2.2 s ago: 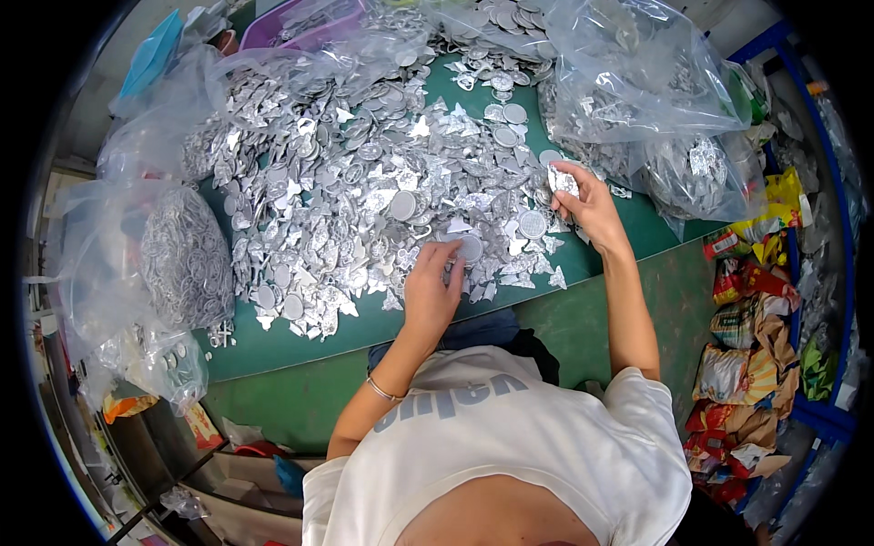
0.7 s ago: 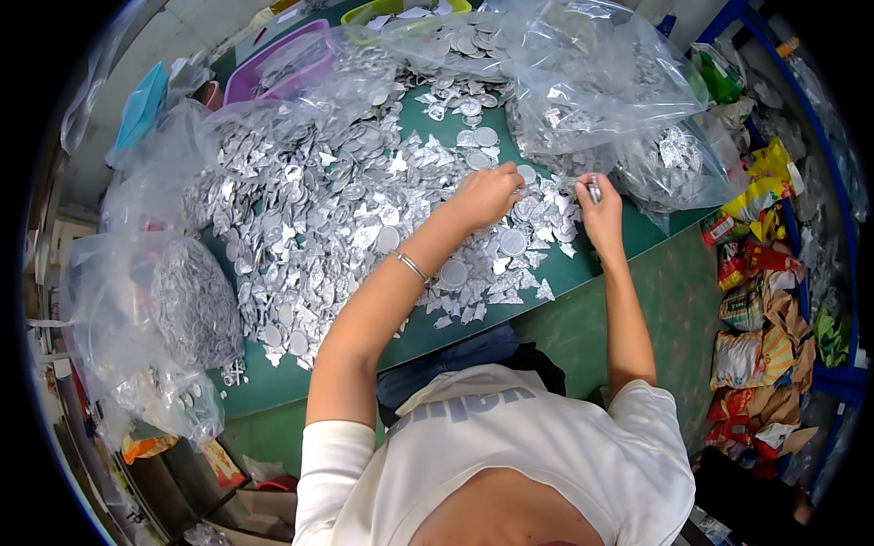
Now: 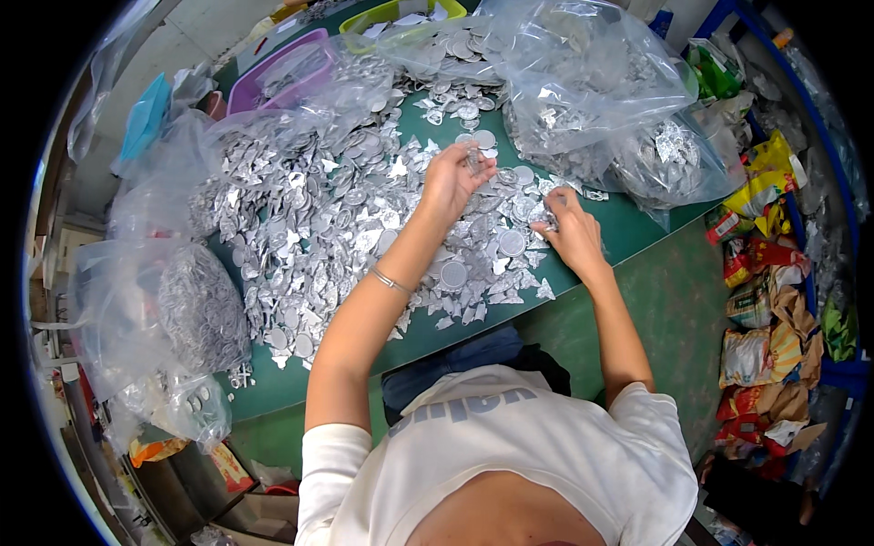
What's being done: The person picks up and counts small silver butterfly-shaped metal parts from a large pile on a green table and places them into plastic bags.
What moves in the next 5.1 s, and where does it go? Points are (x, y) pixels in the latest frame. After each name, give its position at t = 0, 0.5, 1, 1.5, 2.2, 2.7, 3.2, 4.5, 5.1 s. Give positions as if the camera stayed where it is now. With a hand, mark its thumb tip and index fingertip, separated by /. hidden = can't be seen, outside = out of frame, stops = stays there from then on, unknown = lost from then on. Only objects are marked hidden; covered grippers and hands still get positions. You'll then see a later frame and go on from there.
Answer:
small stack of silver metal parts: (557, 207) (591, 217) (564, 244) (533, 253) (531, 258) (568, 254) (636, 73) hidden hidden
left hand: (466, 145)/(476, 142) (477, 188)/(491, 188) (548, 224)/(525, 192) (483, 279)/(468, 245) (470, 269)/(473, 253) (487, 278)/(485, 255) (495, 286)/(499, 268) (464, 272)/(463, 251) (418, 268)/(422, 257)
right hand: (537, 223)/(548, 207) (597, 189)/(586, 183) (553, 218)/(552, 219) (516, 252)/(517, 242) (512, 254)/(505, 249) (544, 250)/(538, 244) (626, 72)/(628, 56) (492, 244)/(486, 222) (468, 250)/(463, 230)

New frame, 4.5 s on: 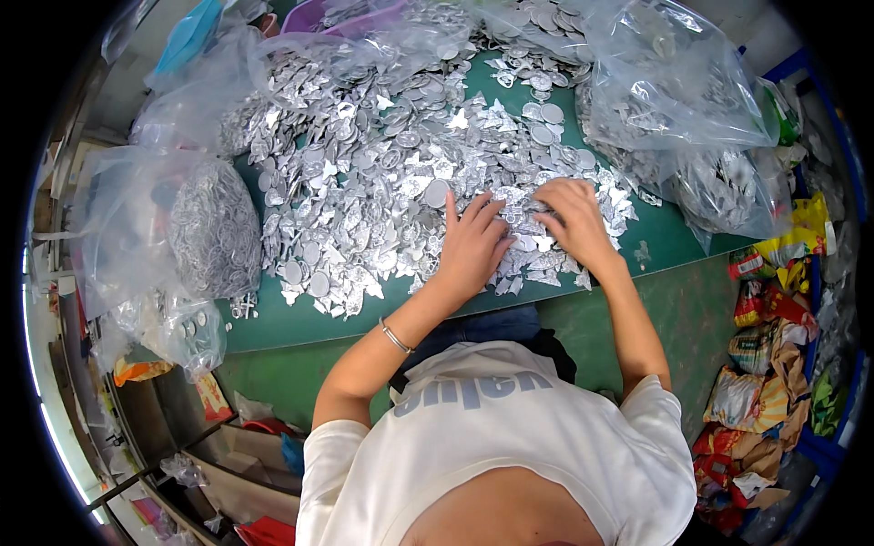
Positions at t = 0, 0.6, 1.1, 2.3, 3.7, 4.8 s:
left hand: (505, 241)/(509, 219) (461, 226)/(467, 216) (453, 229)/(460, 213) (449, 244)/(451, 223) (362, 44)/(358, 38) (507, 176)/(521, 154)
right hand: (540, 219)/(540, 196) (515, 220)/(515, 198) (526, 217)/(533, 185) (634, 139)/(637, 130) (549, 203)/(554, 183) (578, 195)/(577, 196)

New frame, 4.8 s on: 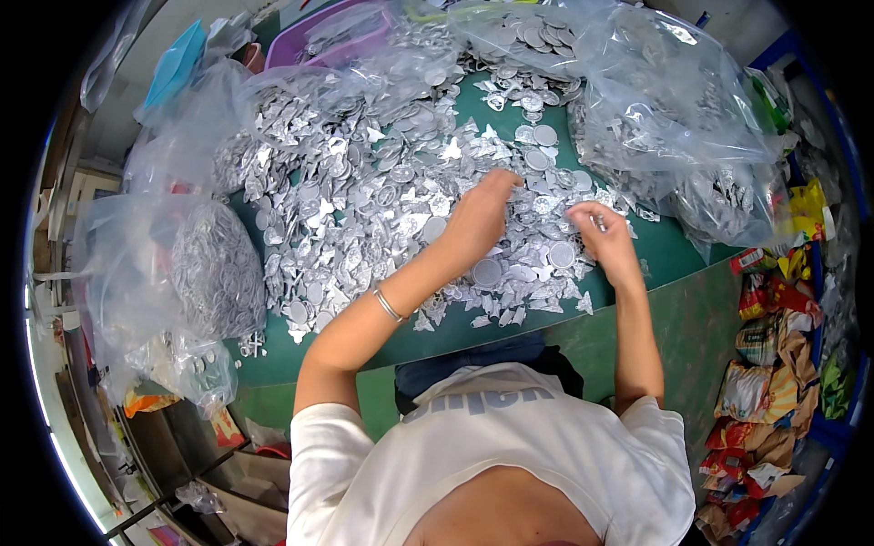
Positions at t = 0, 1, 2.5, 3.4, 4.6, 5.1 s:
handful of silver butterfly-shaped parts: (598, 221) (588, 218) (613, 239) hidden (558, 226) (594, 260)
small bunch of silver butterfly-shaped parts: hidden hidden (504, 190) (488, 193) hidden (465, 328)
left hand: (504, 205)/(517, 182) (527, 209)/(509, 202) (500, 227)/(507, 203) (492, 152)/(509, 156) (456, 252)/(439, 225) (479, 300)/(498, 299)
right hand: (576, 219)/(575, 220) (568, 212)/(570, 206) (603, 244)/(609, 226) (598, 201)/(611, 197) (542, 189)/(537, 200) (569, 269)/(571, 257)

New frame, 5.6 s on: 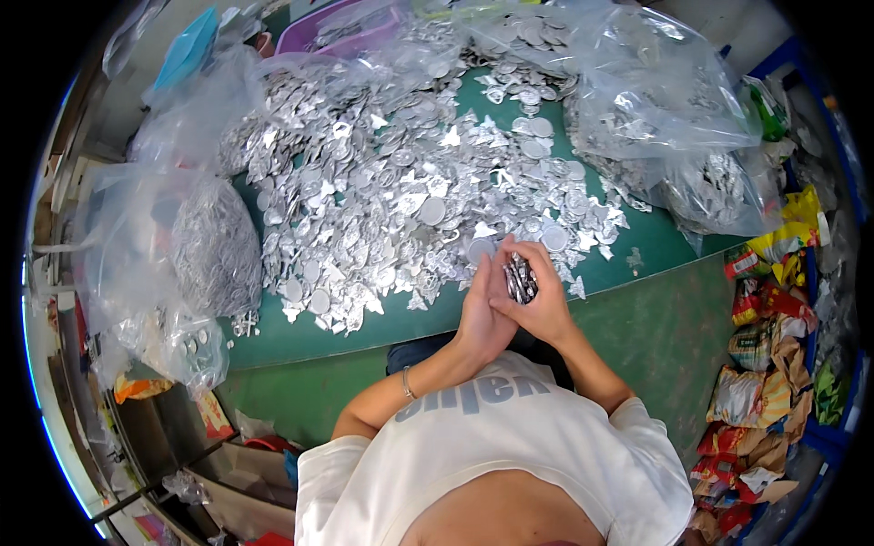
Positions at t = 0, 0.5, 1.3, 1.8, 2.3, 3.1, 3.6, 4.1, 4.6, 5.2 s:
small clear plastic bag of silver parts: (716, 187) (716, 187) (708, 186) (707, 181) (709, 179) (733, 182) (730, 181) (711, 190) (717, 182) (719, 183)
handful of silver butterfly-shaped parts: (520, 278) (596, 252) hidden hidden hidden hidden hidden hidden hidden hidden
left hand: (480, 253)/(512, 239) (514, 250)/(526, 215) (502, 276)/(508, 255) (696, 128)/(669, 141) (717, 102)/(704, 136) (759, 103)/(738, 133) (713, 113)/(696, 122) (682, 129)/(710, 113) (697, 153)/(704, 144) (458, 233)/(437, 195)
right hand: (490, 301)/(510, 249) (611, 229)/(607, 214) (753, 177)/(770, 183) (776, 153)/(774, 163) (788, 157)/(780, 167) (817, 122)/(806, 127) (806, 143)/(825, 133) (746, 225)/(755, 239) (719, 220)/(737, 208) (494, 247)/(490, 203)

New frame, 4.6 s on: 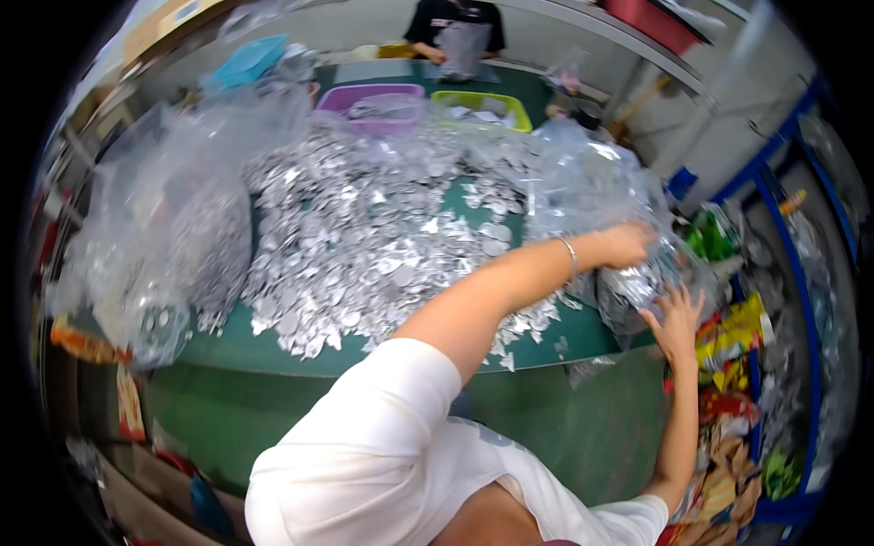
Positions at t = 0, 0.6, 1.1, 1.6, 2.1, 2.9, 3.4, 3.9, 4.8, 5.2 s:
few silver openwork metal pieces: hidden hidden hidden hidden hidden (315, 263) (369, 290) (382, 277) (389, 251) (457, 239)
left hand: (629, 260)/(637, 253) (420, 298)/(412, 264) (356, 319)/(343, 285) (378, 282)/(384, 260) (353, 281)/(355, 264) (304, 249)/(311, 253) (359, 288)/(369, 279) (373, 290)/(361, 256) (351, 256)/(351, 247) (350, 264)/(357, 251)
right hand: (641, 311)/(660, 301) (446, 315)/(451, 279) (384, 303)/(396, 268) (400, 313)/(399, 290) (433, 257)/(437, 244) (390, 274)/(389, 265) (384, 295)/(381, 284) (381, 291)/(381, 270) (372, 250)/(369, 252) (433, 233)/(436, 239)

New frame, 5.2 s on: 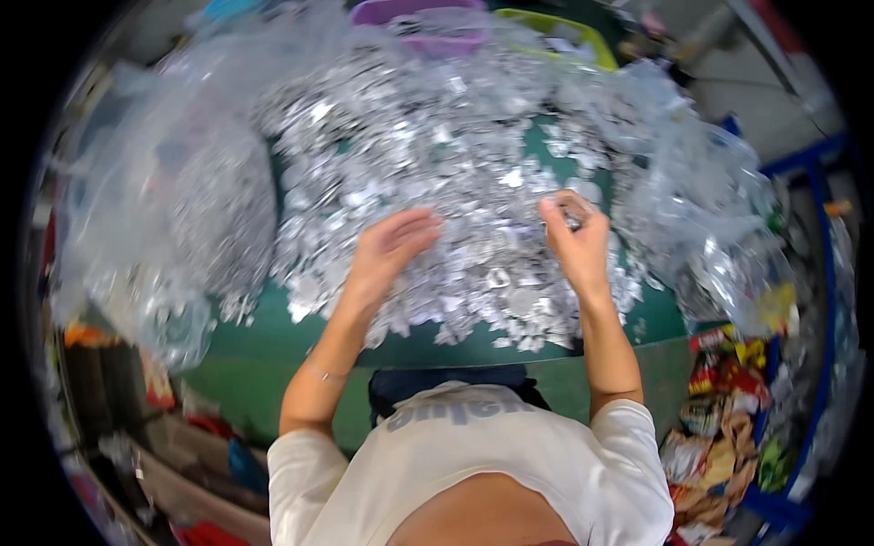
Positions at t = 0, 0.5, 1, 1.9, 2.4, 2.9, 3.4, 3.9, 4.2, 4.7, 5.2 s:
left hand: (425, 236)/(430, 213) (424, 261)/(428, 244) (392, 295)/(397, 281) (390, 332)/(397, 318) (402, 331)/(410, 317) (403, 335)/(407, 326) (445, 286)/(438, 251) (430, 273)/(428, 251) (431, 278)/(430, 264) (461, 266)/(460, 240) (451, 237)/(439, 213)
right hand: (543, 205)/(543, 212) (805, 222)/(789, 216) (745, 180)/(743, 187) (745, 205)/(742, 204) (751, 211)/(755, 222) (747, 179)/(751, 186) (531, 292)/(529, 250) (535, 252)/(541, 229) (531, 238)/(535, 219) (581, 231)/(579, 229) (520, 256)/(528, 239)

